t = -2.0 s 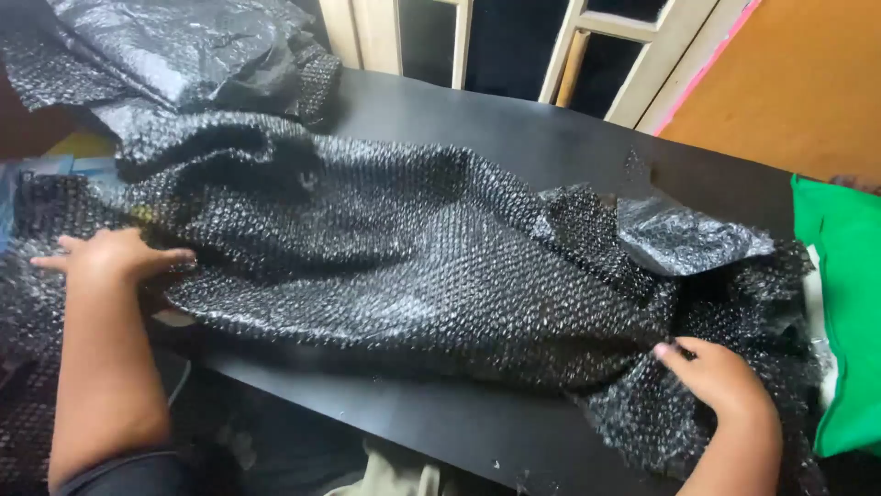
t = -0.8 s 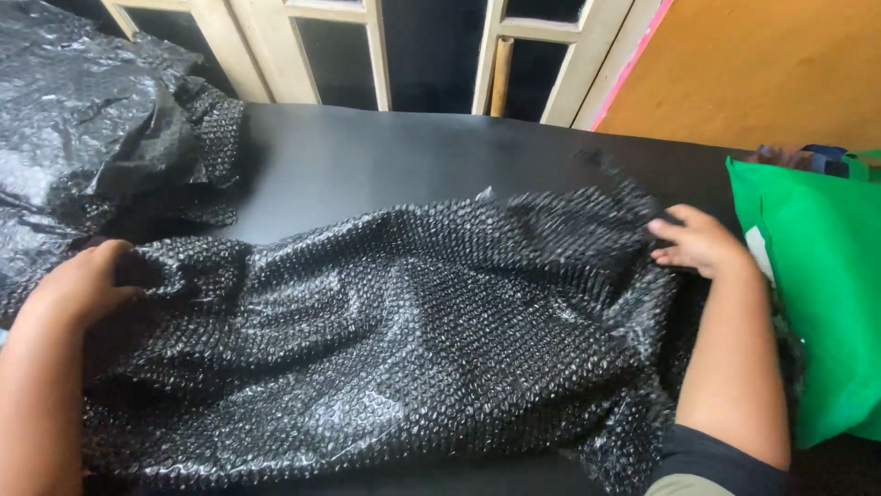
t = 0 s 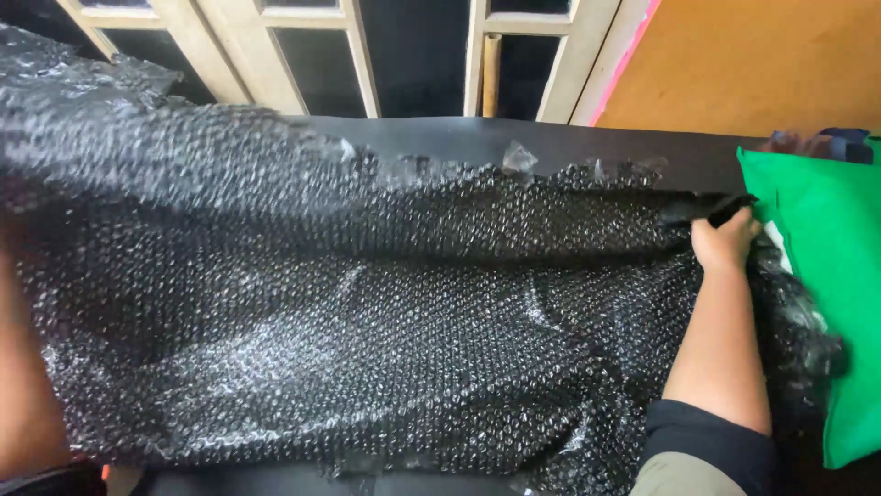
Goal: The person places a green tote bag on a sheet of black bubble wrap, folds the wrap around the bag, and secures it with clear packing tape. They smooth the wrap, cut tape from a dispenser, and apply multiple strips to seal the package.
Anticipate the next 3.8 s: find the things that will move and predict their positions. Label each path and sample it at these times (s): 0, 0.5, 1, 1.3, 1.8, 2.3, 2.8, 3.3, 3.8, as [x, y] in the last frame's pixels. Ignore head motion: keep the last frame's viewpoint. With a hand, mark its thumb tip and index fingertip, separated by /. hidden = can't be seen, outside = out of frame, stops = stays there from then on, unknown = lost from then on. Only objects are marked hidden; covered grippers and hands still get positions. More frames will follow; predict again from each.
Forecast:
black bubble wrap sheet: [385, 303] [394, 310] [366, 300] [350, 301] [344, 319] [360, 317] [381, 317] stops
right hand: [700, 212]/[737, 208] [637, 235]/[675, 201] outside/[551, 478] [617, 484]/[604, 474] [634, 495]/[625, 480] [606, 480]/[612, 481] [594, 471]/[613, 420] [594, 472]/[612, 422] [833, 451]/outside

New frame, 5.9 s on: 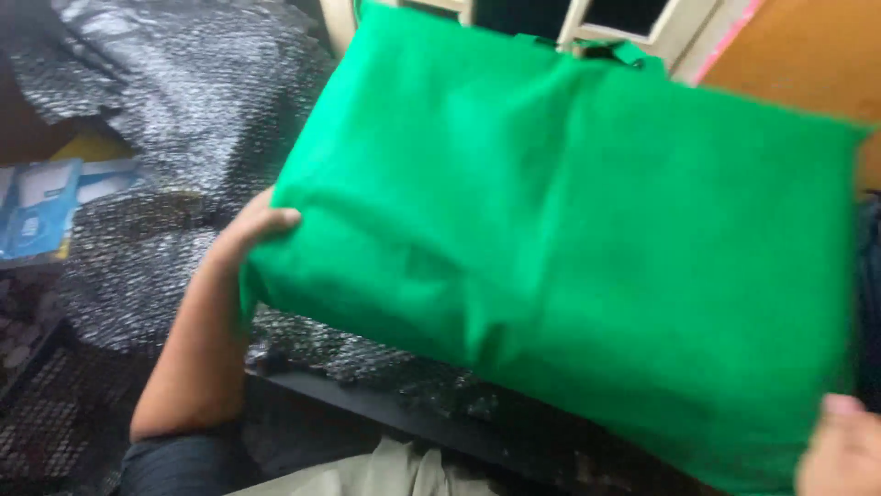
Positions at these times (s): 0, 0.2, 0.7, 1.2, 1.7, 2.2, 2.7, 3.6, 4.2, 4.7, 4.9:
black bubble wrap sheet: [207, 193] [207, 193] [207, 193] [196, 210] [193, 213] [203, 219] [189, 220] [331, 239] [347, 250] [358, 250] [358, 250]
green tote bag: [557, 234] [460, 260] [463, 265] [455, 255] [430, 249] [449, 251] [507, 265] [535, 281] stops
left hand: [305, 221]/[319, 191] [277, 225]/[272, 204] [102, 270]/[82, 256] [230, 283]/[230, 278] [138, 266]/[121, 265] [129, 285]/[115, 286] [72, 308]/[53, 273] [363, 383]/[379, 391] [209, 381]/[229, 356] [252, 334]/[252, 304] [315, 322]/[318, 292]
right hand: [781, 388]/[779, 412] [649, 355]/[650, 377] [652, 352]/[648, 342] [635, 343]/[629, 343] [608, 326]/[606, 331] [636, 324]/[634, 353] [696, 346]/[689, 363] [391, 332]/[386, 293] [389, 331]/[381, 302] [594, 344]/[614, 304] [699, 393]/[742, 368]

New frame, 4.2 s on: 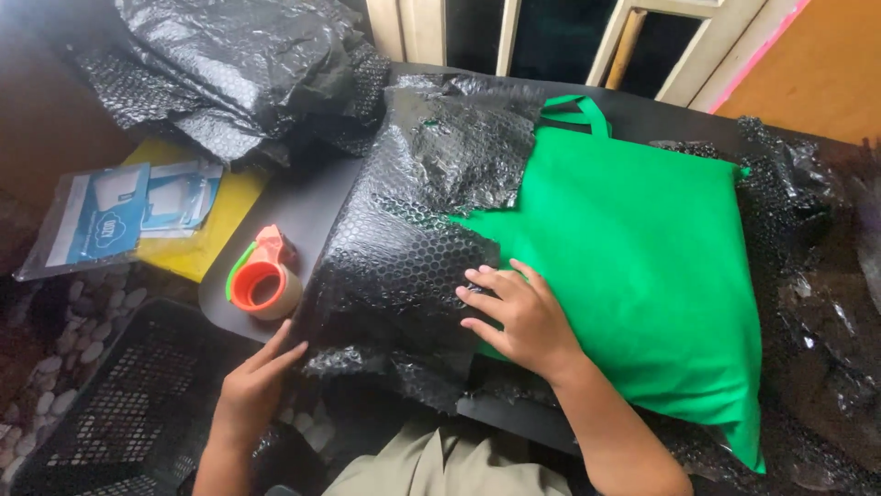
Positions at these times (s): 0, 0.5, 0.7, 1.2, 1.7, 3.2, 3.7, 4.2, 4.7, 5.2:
black bubble wrap sheet: [420, 241] [430, 241] [430, 241] outside [635, 258] [536, 292] [542, 281] [533, 275] [515, 275] [527, 265]
left hand: [288, 374]/[307, 349] [334, 327]/[334, 297] [393, 314]/[396, 284] [447, 328]/[468, 253] [457, 326]/[473, 261] [495, 271]/[483, 276] [484, 295]/[500, 240] [486, 247]/[486, 190] [486, 237]/[486, 192] [491, 270]/[500, 235]
right hand: [465, 322]/[457, 292] [696, 331]/[720, 287] [800, 383]/[850, 356] outside [561, 307]/[537, 280] [586, 81]/[590, 103] [544, 136]/[546, 144] [563, 118]/[569, 123] [482, 170]/[496, 166] [497, 149]/[505, 155]

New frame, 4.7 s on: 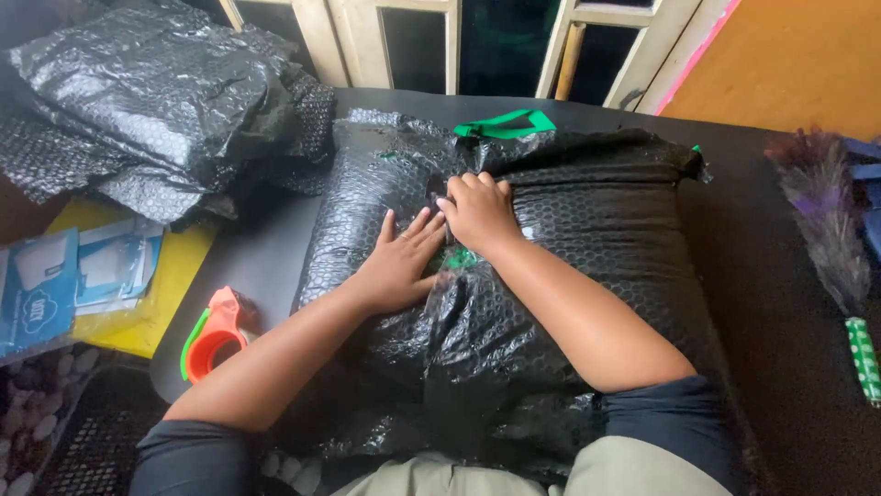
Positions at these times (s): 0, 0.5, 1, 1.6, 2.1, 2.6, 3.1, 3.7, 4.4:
black bubble wrap sheet: [489, 296] [499, 286] [496, 248] [502, 246] [500, 247] [500, 241] [506, 243] [501, 240] [488, 253]
left hand: [453, 277]/[448, 227] [462, 313]/[468, 272] [461, 309]/[474, 268] [461, 302]/[474, 263] [462, 303]/[474, 264] [462, 302]/[474, 264] [465, 300]/[478, 261] [466, 299]/[478, 260] [466, 281]/[471, 214]
right hand: [441, 202]/[456, 197] [454, 181]/[463, 184] [526, 148]/[548, 158] [560, 144]/[578, 152] [524, 110]/[530, 112] [698, 138]/[708, 130] [685, 130]/[689, 124] [532, 158]/[524, 140] [480, 138]/[473, 136]

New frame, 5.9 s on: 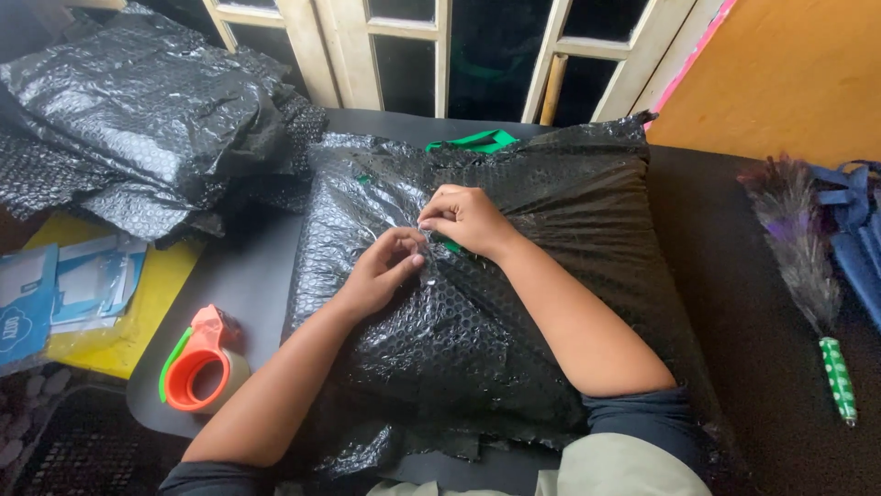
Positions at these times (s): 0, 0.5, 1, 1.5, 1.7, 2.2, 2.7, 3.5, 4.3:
strip of clear tape: [427, 248] [431, 250] [431, 249] [429, 244] [425, 243] [397, 231] [397, 227] [402, 225] [406, 237]
left hand: [420, 259]/[422, 239] [434, 283]/[424, 248] [441, 276]/[441, 271] [431, 267]/[430, 266] [423, 261]/[422, 264] [354, 226]/[364, 227] [377, 231]/[357, 233] [361, 227]/[372, 218] [393, 237]/[396, 233]

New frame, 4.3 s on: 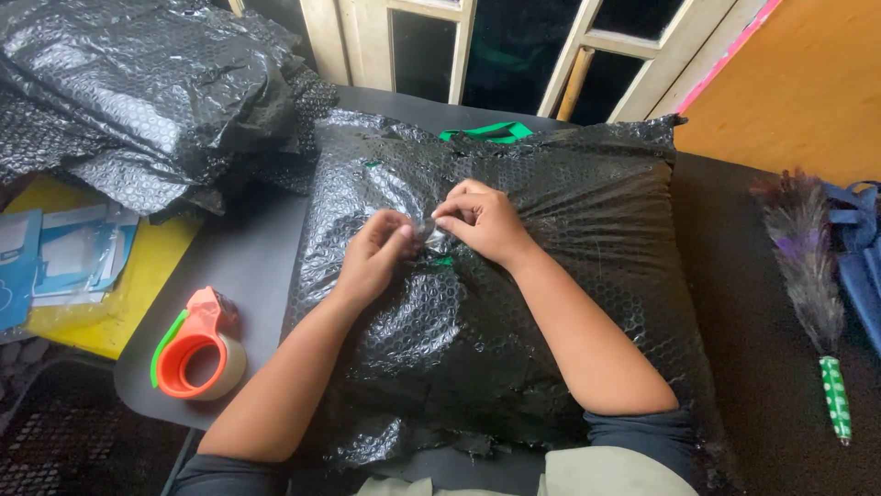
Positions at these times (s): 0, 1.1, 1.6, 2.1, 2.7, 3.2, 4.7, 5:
black bubble wrap sheet: [482, 289] [493, 272] [496, 306] [498, 299] [498, 299] [498, 299] [534, 242] [524, 238]
strip of clear tape: [424, 231] [430, 240] [450, 251] stops
left hand: [409, 230]/[412, 226] [447, 365]/[415, 260] [442, 335]/[413, 253] [437, 360]/[426, 264] [432, 398]/[446, 331] [336, 423]/[306, 386] [466, 335]/[468, 296] [476, 330]/[487, 303]
right hand: [440, 221]/[435, 214] [414, 294]/[425, 246] [452, 272]/[468, 232] [512, 301]/[519, 246] [476, 428]/[466, 386] [656, 451]/[666, 441] [489, 354]/[495, 323] [488, 350]/[491, 335]

